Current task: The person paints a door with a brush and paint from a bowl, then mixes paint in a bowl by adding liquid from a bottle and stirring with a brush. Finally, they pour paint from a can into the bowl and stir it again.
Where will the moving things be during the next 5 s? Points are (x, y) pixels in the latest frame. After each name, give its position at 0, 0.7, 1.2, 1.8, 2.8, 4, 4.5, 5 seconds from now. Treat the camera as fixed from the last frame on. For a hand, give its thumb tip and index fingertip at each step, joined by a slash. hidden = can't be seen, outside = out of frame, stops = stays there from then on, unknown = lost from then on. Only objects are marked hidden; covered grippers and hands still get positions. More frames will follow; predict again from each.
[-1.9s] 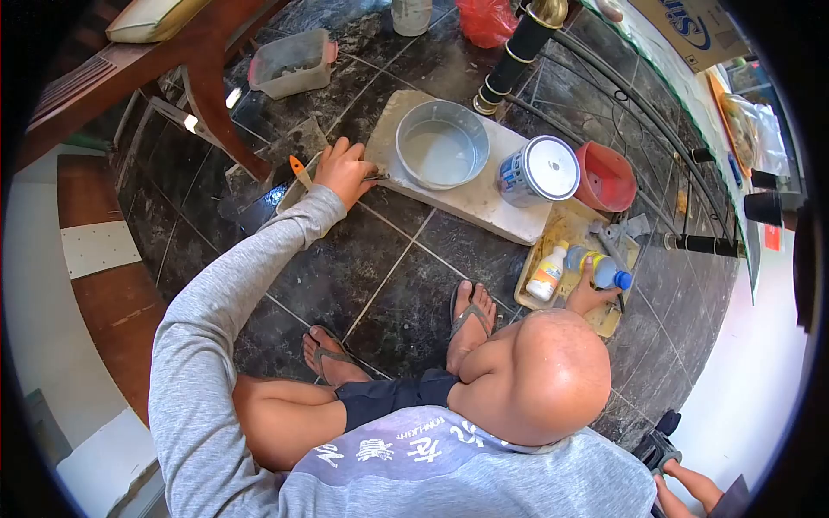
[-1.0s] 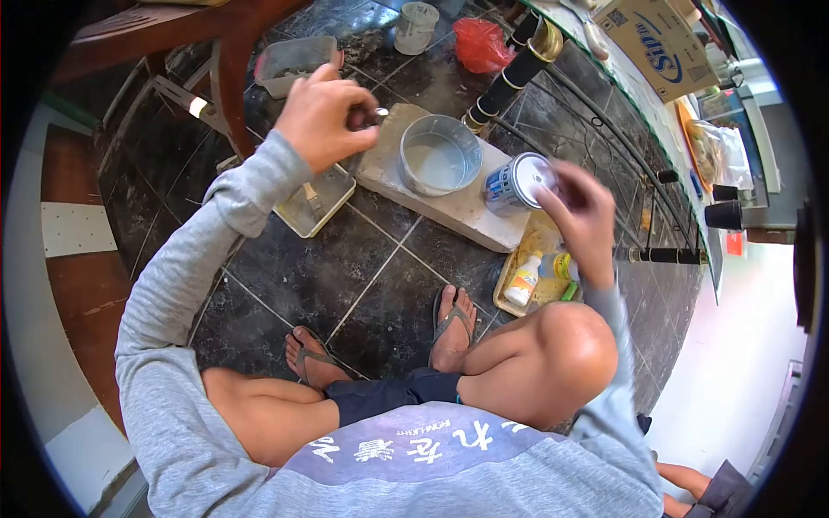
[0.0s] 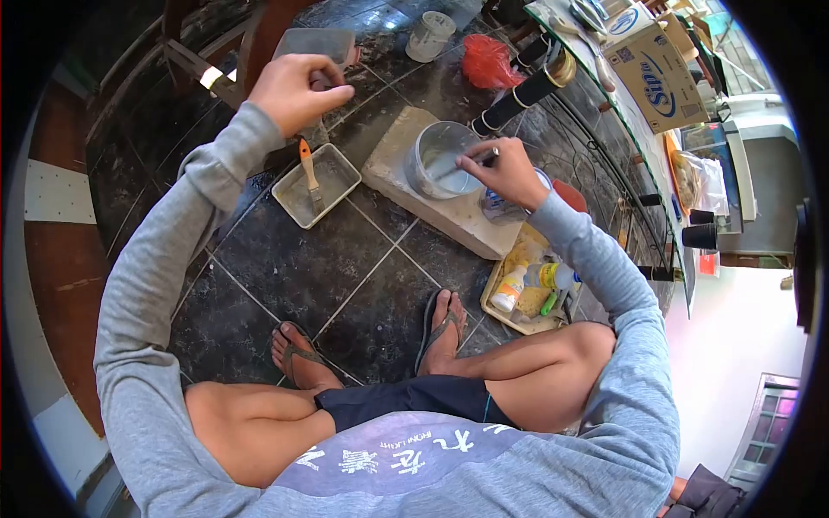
slim metal stirring tool: (469, 164) (464, 151) (487, 148) (477, 163) (471, 165) (480, 134) (479, 164) (477, 133)
left hand: (349, 90)/(333, 86) (225, 155)/(223, 149) (139, 219)/(133, 216) (140, 215)/(132, 208) (148, 214)/(143, 211) stops
right hand: (465, 156)/(469, 153) (472, 143)/(475, 144) (483, 138)/(485, 139) (471, 150)/(474, 150) (469, 152)/(471, 156) (478, 131)/(480, 137) (474, 150)/(477, 155) (473, 135)/(476, 140)

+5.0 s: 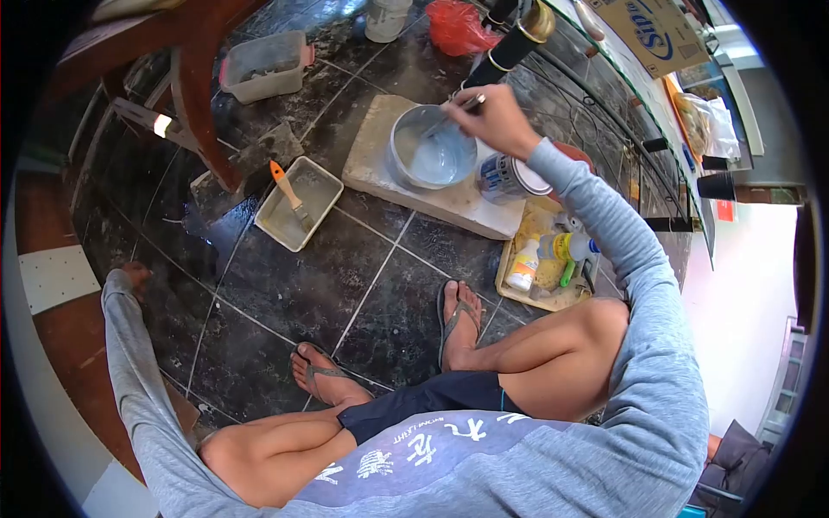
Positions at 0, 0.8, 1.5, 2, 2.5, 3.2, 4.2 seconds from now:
slim metal stirring tool: (453, 115) (462, 153) (468, 141) (450, 124) (471, 130) (456, 116) (447, 127)
right hand: (449, 119)/(455, 123) (454, 136)/(460, 142) (460, 129)/(464, 134) (446, 121)/(450, 127) (466, 121)/(470, 126) (453, 115)/(458, 122) (444, 119)/(449, 126)

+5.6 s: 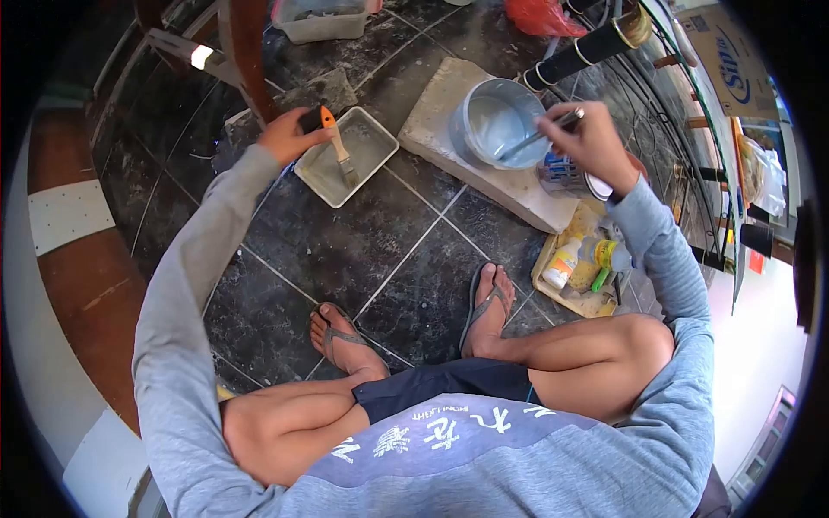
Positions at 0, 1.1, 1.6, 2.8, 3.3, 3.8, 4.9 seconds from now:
slim metal stirring tool: (540, 135) (540, 109) (530, 141) (536, 99) (556, 117) (534, 132) (536, 110)
paintbrush with orange-tipped handle: (338, 144) (323, 139) (311, 139) (313, 156) (302, 156) stops
shallow rectangular cream plastic tray: (346, 157) (337, 149) stops
left hand: (324, 131)/(309, 120) (312, 126)/(306, 112) (304, 135)/(302, 119) (290, 133)/(283, 118) (235, 108)/(214, 95) (274, 31)/(225, 19) (259, 27)/(228, 25)
right hand: (535, 117)/(538, 121) (538, 104)/(543, 103) (526, 129)/(529, 130) (534, 102)/(535, 106) (543, 111)/(546, 116) (531, 116)/(532, 121) (534, 108)/(535, 108)

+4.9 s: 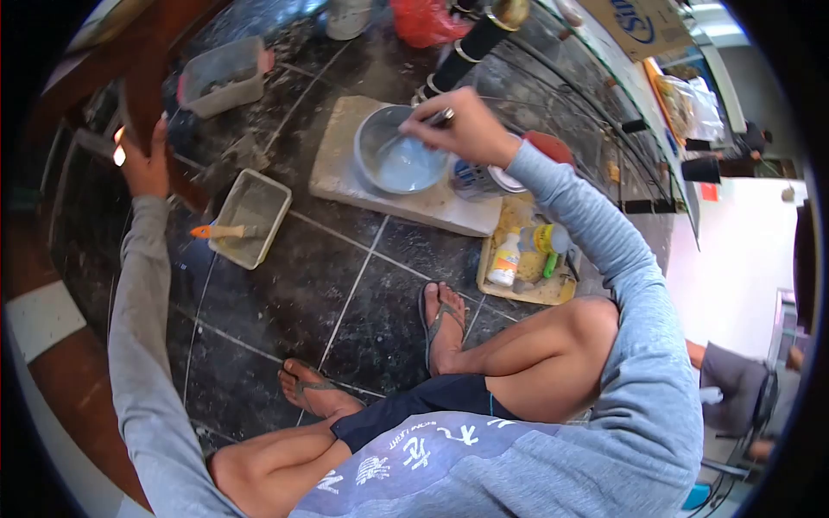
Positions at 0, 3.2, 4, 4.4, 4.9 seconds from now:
slim metal stirring tool: (417, 131) (420, 125) (432, 135) stops
left hand: (161, 121)/(136, 123) (171, 113)/(139, 98) (169, 118)/(157, 115) (167, 121)/(144, 120) (179, 116)/(146, 122)
right hand: (413, 129)/(418, 129) (409, 158)/(418, 144) (411, 152)/(419, 150) (425, 126)/(432, 120) (415, 140)/(416, 133)

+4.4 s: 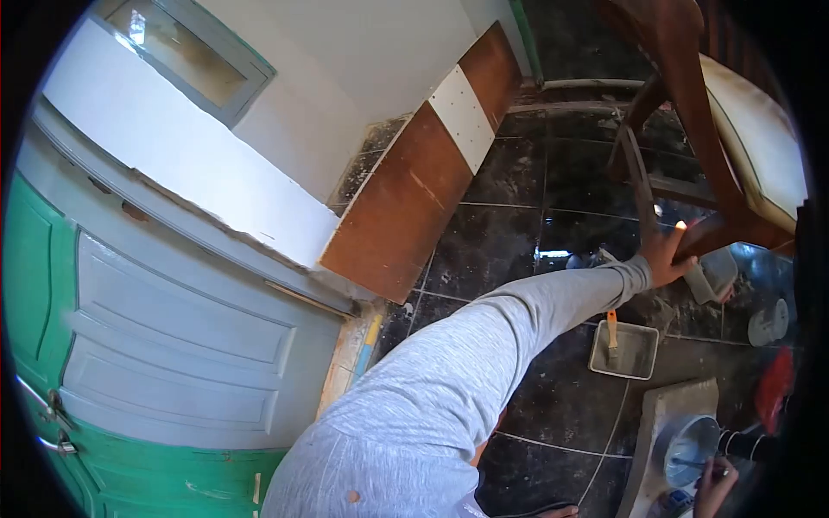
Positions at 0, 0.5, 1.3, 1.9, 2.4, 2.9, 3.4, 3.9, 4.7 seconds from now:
slim metal stirring tool: (700, 466) (702, 470) (709, 462) (713, 455) (689, 510) (689, 513) (700, 482) (699, 481) (695, 504)
left hand: (689, 259)/(682, 231) (691, 264)/(679, 231) (687, 257)/(675, 245) (693, 253)/(678, 222) (679, 402)/(683, 387) (692, 427)/(697, 414) (693, 443)/(699, 428) (694, 437)/(698, 422) (698, 427)/(702, 413)
right hand: (710, 460)/(713, 461) (702, 460)/(705, 457) (718, 448)/(720, 441) (714, 453)/(715, 453) (688, 510)/(690, 510) (688, 510)/(689, 512) (700, 477)/(700, 476) (701, 473)/(703, 473) (695, 503)/(698, 501)

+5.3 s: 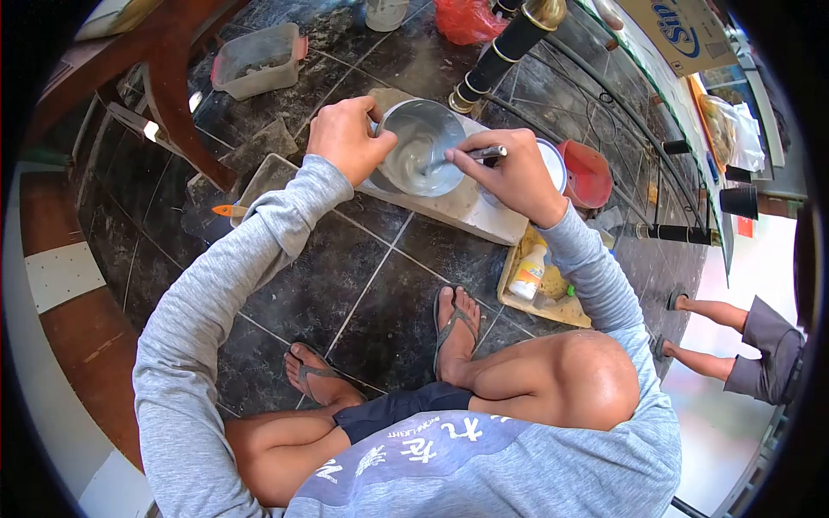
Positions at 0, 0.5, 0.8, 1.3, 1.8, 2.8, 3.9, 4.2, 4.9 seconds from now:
slim metal stirring tool: (466, 157) (467, 145) (467, 153) (468, 148) (472, 143) (472, 144) (507, 155) (500, 148) (487, 142)
round grey mixing bowl: (421, 149) (422, 149) (422, 148) (421, 147) (419, 147) (419, 147) (415, 132) (415, 133) (394, 139)
left hand: (384, 134)/(373, 121) (385, 133)/(374, 120) (385, 133)/(373, 119) (381, 132)/(371, 119) (383, 132)/(372, 124) (382, 130)/(372, 118) (375, 118)/(364, 111) (371, 119)/(369, 116) (296, 73)/(299, 72)
right hand: (458, 155)/(460, 151) (459, 149)/(464, 145) (457, 150)/(460, 145) (460, 147)/(462, 144) (459, 145)/(465, 143) (463, 146)/(469, 146) (500, 154)/(507, 154) (502, 147)/(509, 144) (496, 144)/(499, 136)

